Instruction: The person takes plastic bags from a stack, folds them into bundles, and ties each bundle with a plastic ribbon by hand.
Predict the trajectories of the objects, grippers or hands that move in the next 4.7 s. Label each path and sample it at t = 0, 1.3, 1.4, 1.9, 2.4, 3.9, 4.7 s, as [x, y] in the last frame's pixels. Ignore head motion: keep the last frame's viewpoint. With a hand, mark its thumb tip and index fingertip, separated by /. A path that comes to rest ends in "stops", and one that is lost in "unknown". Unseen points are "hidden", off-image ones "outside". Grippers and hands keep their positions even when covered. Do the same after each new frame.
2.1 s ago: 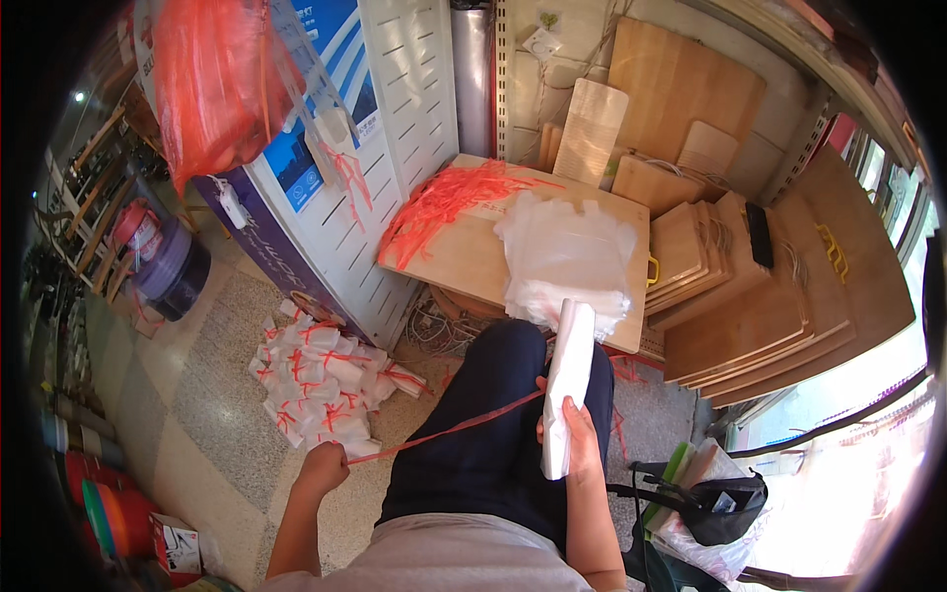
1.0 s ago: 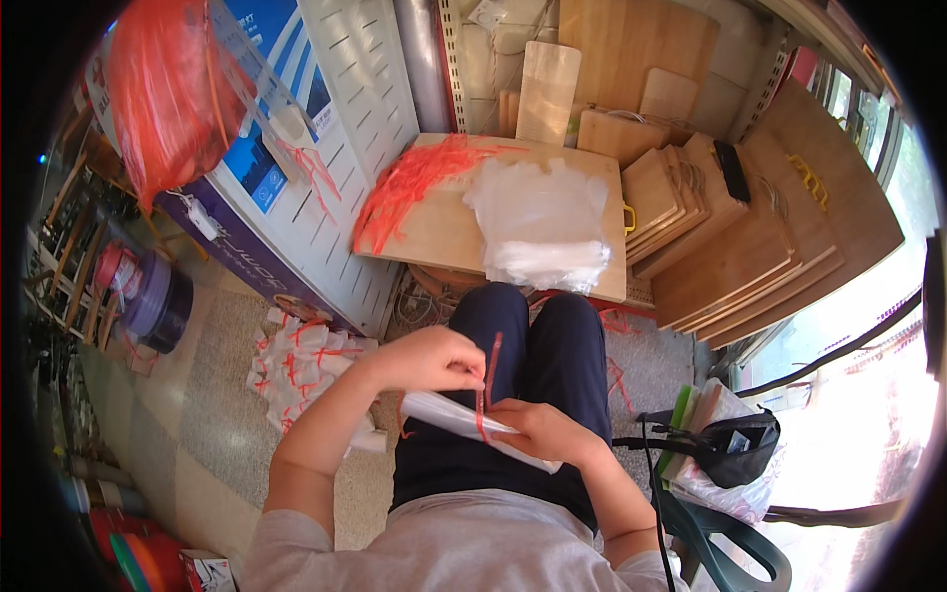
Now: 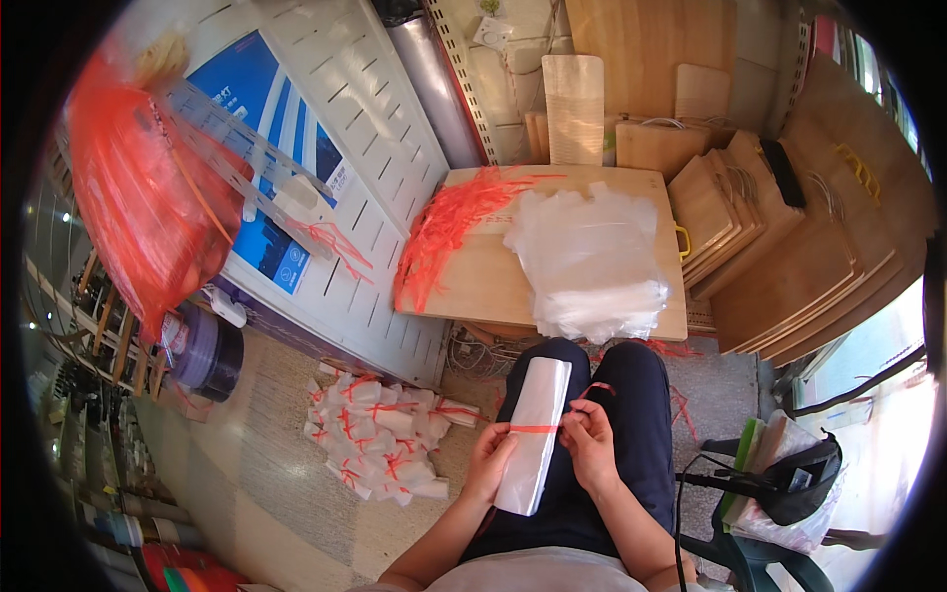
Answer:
folded white plastic bag bundle: [533, 434] [547, 426] [549, 423] [550, 423] [551, 425] [555, 423] [559, 429]
red plastic ribbon: [536, 429] [538, 481] [545, 452] [546, 448] [546, 448] [554, 446] [571, 432]
left hand: [514, 435]/[514, 426] [551, 414]/[571, 402] [499, 291]/[504, 283] [461, 286]/[461, 274] [457, 287]/[458, 279] [458, 362]/[455, 358] outside
right hand: [568, 419]/[568, 405] [538, 450]/[533, 434] [534, 444]/[531, 432] [537, 442]/[532, 433] [535, 444]/[531, 434] [541, 442]/[536, 431] [557, 422]/[552, 421]

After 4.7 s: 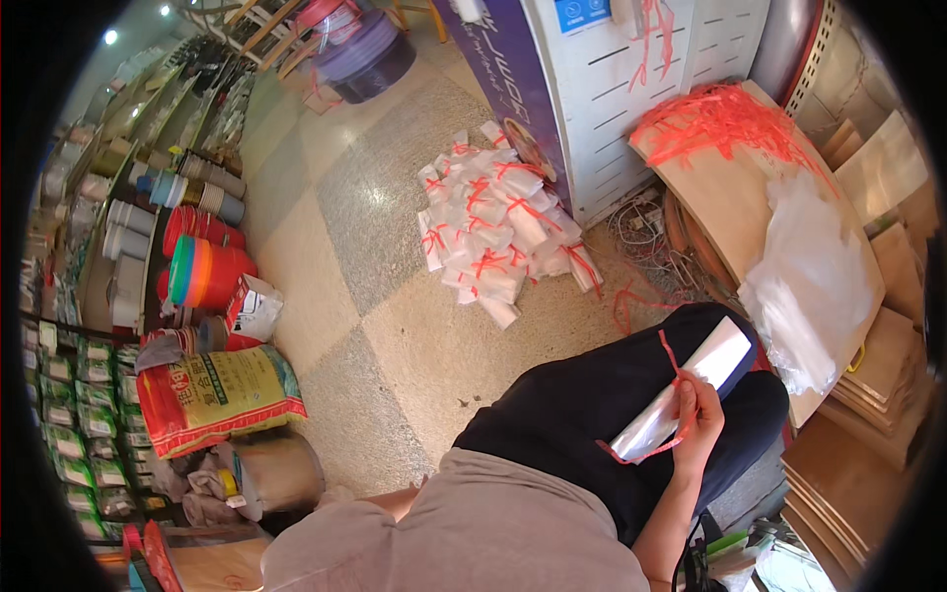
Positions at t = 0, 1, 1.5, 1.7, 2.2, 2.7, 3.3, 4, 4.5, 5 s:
folded white plastic bag bundle: [681, 389] [660, 393] [662, 383] [655, 385] [653, 379] [639, 378] [647, 384] [649, 378] [649, 379] [612, 355]
red plastic ribbon: [685, 403] [663, 390] [663, 382] [658, 385] [661, 362] [644, 372] [634, 376] [648, 370] [650, 372] [616, 354]
left hand: [433, 479]/[433, 481] [670, 365]/[676, 366] [636, 359]/[637, 359] [622, 367]/[620, 364] [643, 378]/[638, 370] [630, 362]/[627, 355] [630, 373]/[644, 365] [645, 358]/[649, 356] [633, 343]/[636, 321] [620, 283]/[627, 281]
right hand: [686, 383]/[681, 376] [656, 390]/[666, 379] [672, 403]/[675, 414] [671, 402]/[661, 415] [634, 384]/[643, 372] [638, 379]/[626, 370] [637, 389]/[635, 385] [647, 380]/[662, 381] [663, 402]/[682, 396] [609, 408]/[613, 399]

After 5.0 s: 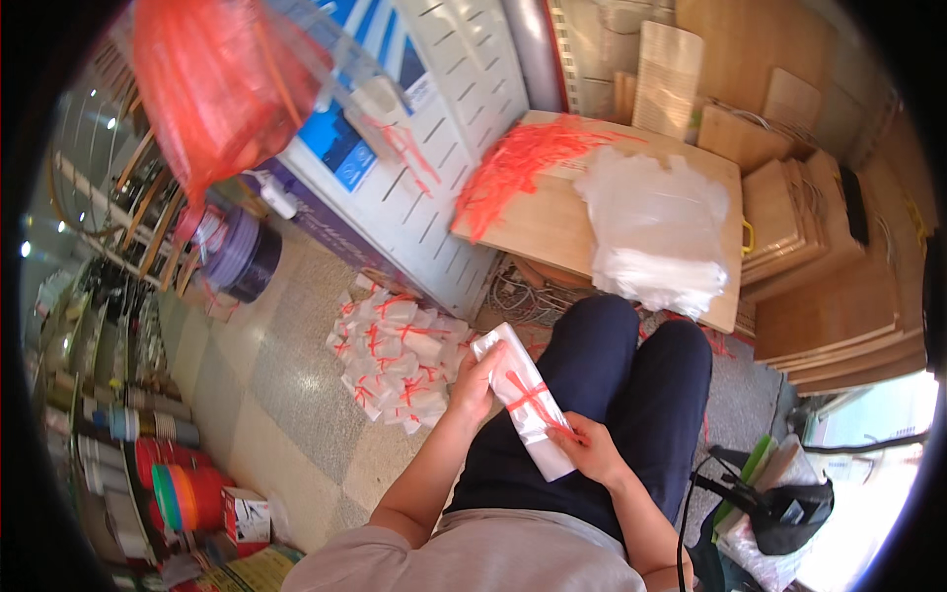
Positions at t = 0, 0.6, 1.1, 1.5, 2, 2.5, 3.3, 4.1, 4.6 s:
folded white plastic bag bundle: [525, 400] [384, 341] hidden hidden hidden hidden hidden hidden hidden
red plastic ribbon: [528, 397] [383, 336] hidden hidden hidden hidden hidden hidden hidden
white plastic bags with handles: hidden hidden hidden [663, 228] [658, 235] [666, 218] [666, 231] [663, 224] [678, 282]
left hand: [498, 346]/[505, 340] [383, 344]/[389, 338] [490, 324]/[485, 312] [608, 263]/[614, 230] [607, 247]/[610, 242] [611, 199]/[610, 202] [599, 245]/[613, 229] [604, 231]/[613, 226] [633, 371]/[666, 341]
right hand: [549, 438]/[550, 431] [514, 424]/[514, 407] [554, 385]/[553, 370] [610, 359]/[604, 350] [611, 364]/[604, 355] [612, 361]/[606, 353] [615, 356]/[607, 347] [617, 350]/[611, 338] [662, 341]/[658, 339]

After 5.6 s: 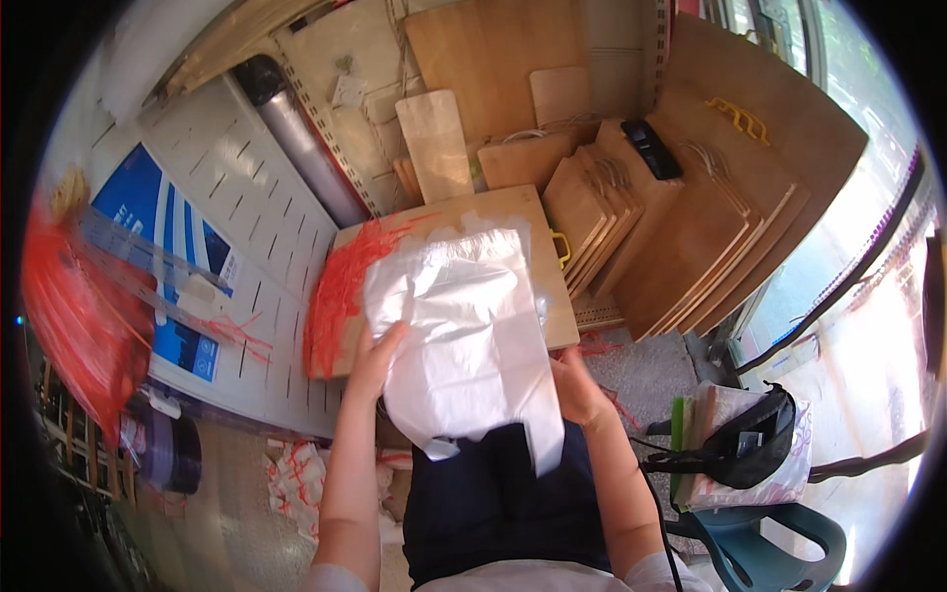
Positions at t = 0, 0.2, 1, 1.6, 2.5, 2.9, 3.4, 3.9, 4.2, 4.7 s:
white plastic bags with handles: [465, 340] [475, 363] [481, 379] [480, 378] [488, 415] [488, 426] stops
left hand: [406, 333]/[401, 309] [425, 356]/[426, 347] [439, 428]/[441, 404] [459, 454]/[462, 433] [455, 485]/[465, 467] [461, 494]/[478, 473] stops
right hand: [559, 351]/[515, 358] [524, 392]/[515, 383] [548, 435]/[548, 398] [531, 404]/[513, 389] [553, 463]/[537, 454] [552, 487]/[534, 466] [566, 470]/[550, 444] [523, 458]/[517, 451] [526, 452]/[524, 450] [557, 482]/[533, 467]

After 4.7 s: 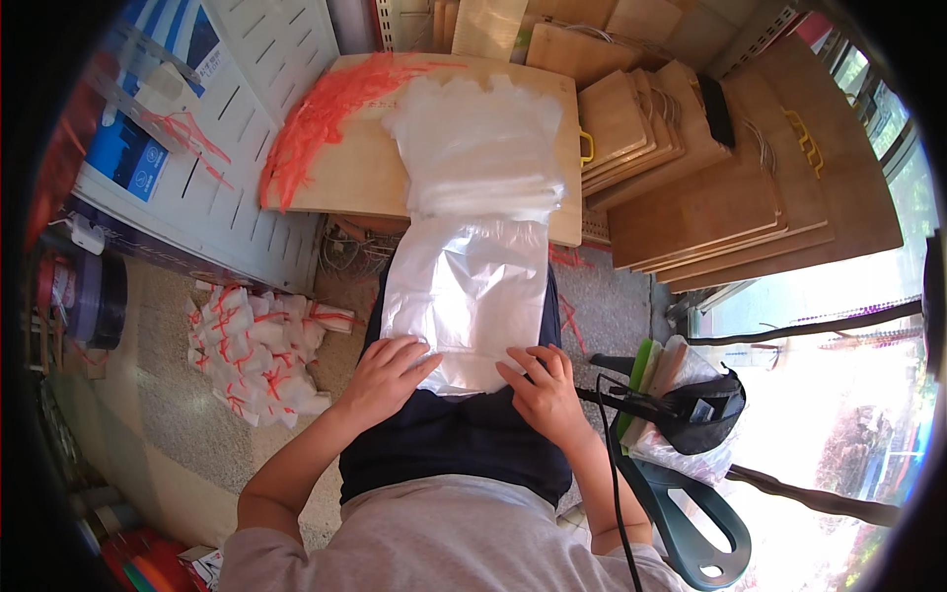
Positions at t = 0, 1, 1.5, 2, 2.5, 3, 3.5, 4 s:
white plastic bags with handles: [466, 305] [469, 285] [467, 285] [465, 307] [457, 312] [461, 328] [460, 329] [452, 349]
left hand: [412, 378]/[438, 358] [415, 316]/[404, 310] [407, 305]/[384, 298] [391, 303]/[386, 312] [395, 273]/[401, 264] [383, 285]/[395, 291] [416, 352]/[415, 309] [405, 334]/[413, 315]
right hand: [525, 390]/[507, 365] [514, 337]/[522, 332] [515, 335]/[542, 320] [522, 329]/[537, 333] [524, 292]/[528, 289] [542, 294]/[532, 285] [488, 309]/[488, 296] [490, 369]/[487, 359]

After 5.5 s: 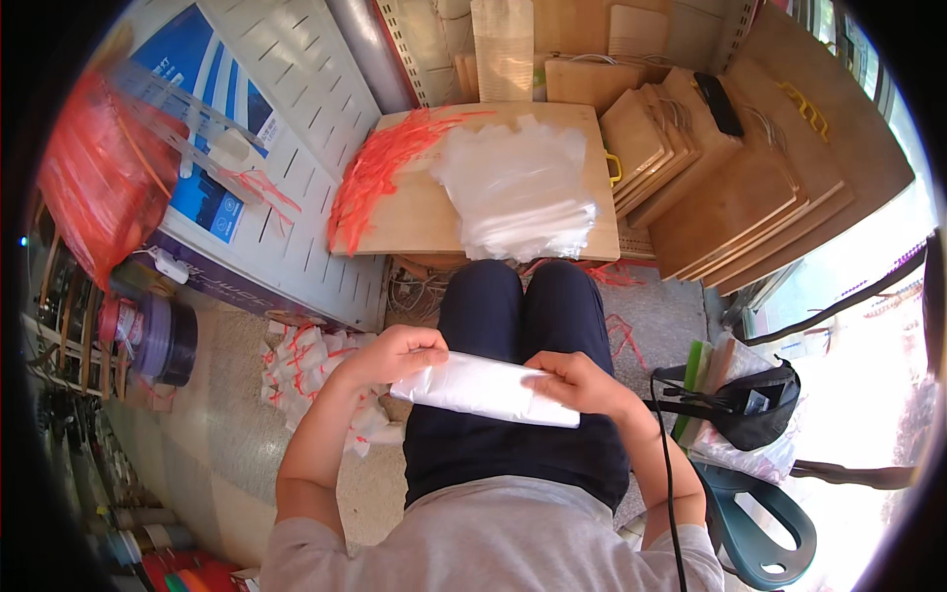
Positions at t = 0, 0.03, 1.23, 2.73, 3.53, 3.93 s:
white plastic bags with handles: [485, 389] [483, 392] [492, 361] [502, 347] [490, 345] [476, 351]
red plastic ribbon: hidden hidden hidden [499, 363] [491, 344] [477, 344]
left hand: [446, 359]/[444, 362] [444, 360]/[443, 362] [376, 204]/[373, 197] [448, 380]/[442, 372] [477, 366]/[480, 362] [461, 353]/[465, 359]
right hand: [528, 388]/[523, 375] [524, 394]/[516, 377] [507, 371]/[494, 372] [519, 360]/[515, 345] [498, 355]/[495, 349] [482, 365]/[482, 344]

